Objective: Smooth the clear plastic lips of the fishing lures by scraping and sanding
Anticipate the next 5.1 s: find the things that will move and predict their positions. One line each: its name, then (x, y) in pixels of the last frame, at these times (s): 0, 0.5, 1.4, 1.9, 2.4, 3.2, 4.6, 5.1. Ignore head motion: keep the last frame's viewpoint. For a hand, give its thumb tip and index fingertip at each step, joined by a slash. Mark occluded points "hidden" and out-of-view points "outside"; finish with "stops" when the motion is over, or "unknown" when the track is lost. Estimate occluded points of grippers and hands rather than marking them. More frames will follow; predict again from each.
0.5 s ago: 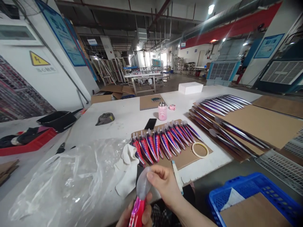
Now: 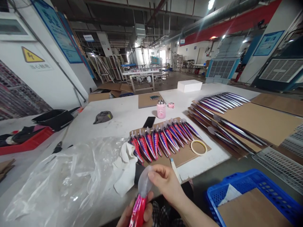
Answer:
red fishing lure with clear lip: (140, 204) (145, 215) outside outside outside stops
tape-wrapped scraper knife: (175, 170) (175, 173) (165, 182) (157, 191) (159, 192) (160, 191) (161, 193) (160, 194)
right hand: (148, 172)/(144, 180) (185, 184)/(171, 176) (164, 183)/(161, 183) (154, 195)/(151, 195) (154, 195)/(152, 196) (153, 196)/(151, 199) (153, 197)/(150, 199) (153, 198)/(151, 202)

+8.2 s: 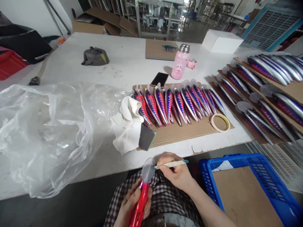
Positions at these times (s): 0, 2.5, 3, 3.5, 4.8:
red fishing lure with clear lip: (143, 195) hidden hidden hidden (131, 200)
tape-wrapped scraper knife: (172, 164) hidden (182, 144) stops
dark gray sanding sponge: (146, 137) (169, 128) (195, 123) (162, 161) (162, 160)
right hand: (161, 164)/(158, 168) (171, 137)/(163, 125) (193, 137)/(197, 118) (172, 175)/(161, 159) (174, 172)/(162, 157)

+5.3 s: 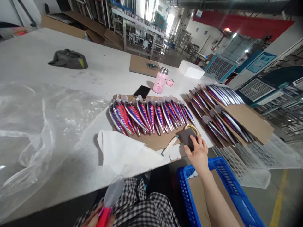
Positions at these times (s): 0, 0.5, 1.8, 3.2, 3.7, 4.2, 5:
tape-wrapped scraper knife: (170, 144) (165, 150) (143, 177) (146, 176) (144, 176) stops
right hand: (187, 144)/(190, 136) (171, 147)/(163, 144) (129, 183)/(128, 185) (132, 179)/(129, 180) (129, 179)/(127, 181) stops

